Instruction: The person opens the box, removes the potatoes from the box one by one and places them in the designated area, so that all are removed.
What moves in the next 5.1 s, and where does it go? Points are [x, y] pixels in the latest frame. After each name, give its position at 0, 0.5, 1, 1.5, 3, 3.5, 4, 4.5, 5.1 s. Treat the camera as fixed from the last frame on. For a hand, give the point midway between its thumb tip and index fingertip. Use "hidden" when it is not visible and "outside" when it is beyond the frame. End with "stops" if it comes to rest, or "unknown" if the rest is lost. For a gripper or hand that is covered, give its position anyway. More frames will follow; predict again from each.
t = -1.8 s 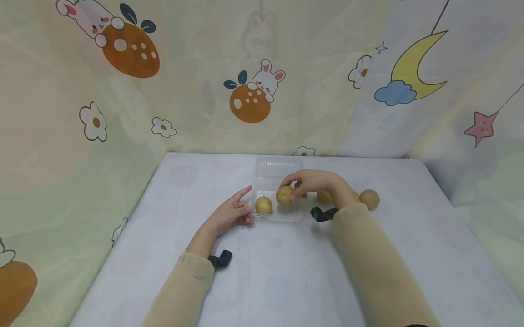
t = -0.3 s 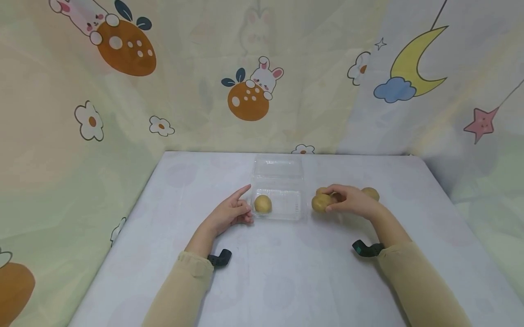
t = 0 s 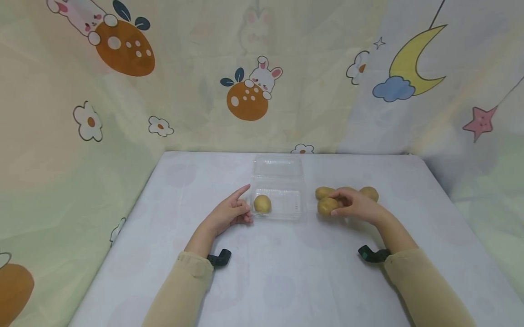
right hand: [332, 208] [334, 213] [333, 213] [333, 213] [333, 212] [333, 211] [333, 210] [331, 207] [308, 201]

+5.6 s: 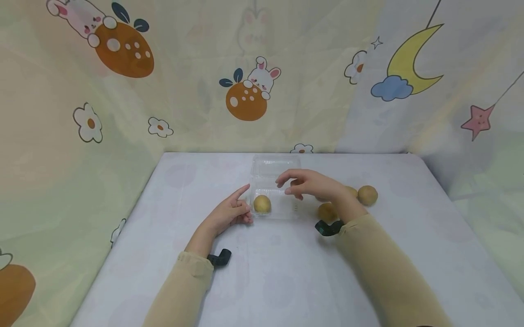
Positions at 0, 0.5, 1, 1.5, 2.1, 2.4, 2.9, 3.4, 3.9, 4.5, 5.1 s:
oval yellow potato: [262, 204] [262, 204] [262, 204] [262, 204] [263, 204] [263, 205] [263, 204] [263, 204] [265, 203] [269, 194] [293, 186]
right hand: [282, 189] [272, 189] [267, 193] [266, 200] [264, 203] [263, 204] [262, 205] [262, 205] [264, 203] [269, 195] [295, 185]

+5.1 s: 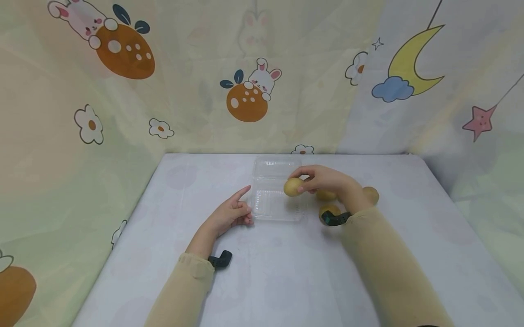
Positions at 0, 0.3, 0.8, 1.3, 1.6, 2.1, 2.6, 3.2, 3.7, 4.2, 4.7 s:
oval yellow potato: [294, 187] [311, 187] [337, 195] [352, 205] [354, 212] [354, 217] stops
right hand: [296, 186] [314, 188] [340, 194] [358, 204] [360, 211] [359, 217] [358, 217] [357, 217] [356, 215] [358, 213] [369, 202]

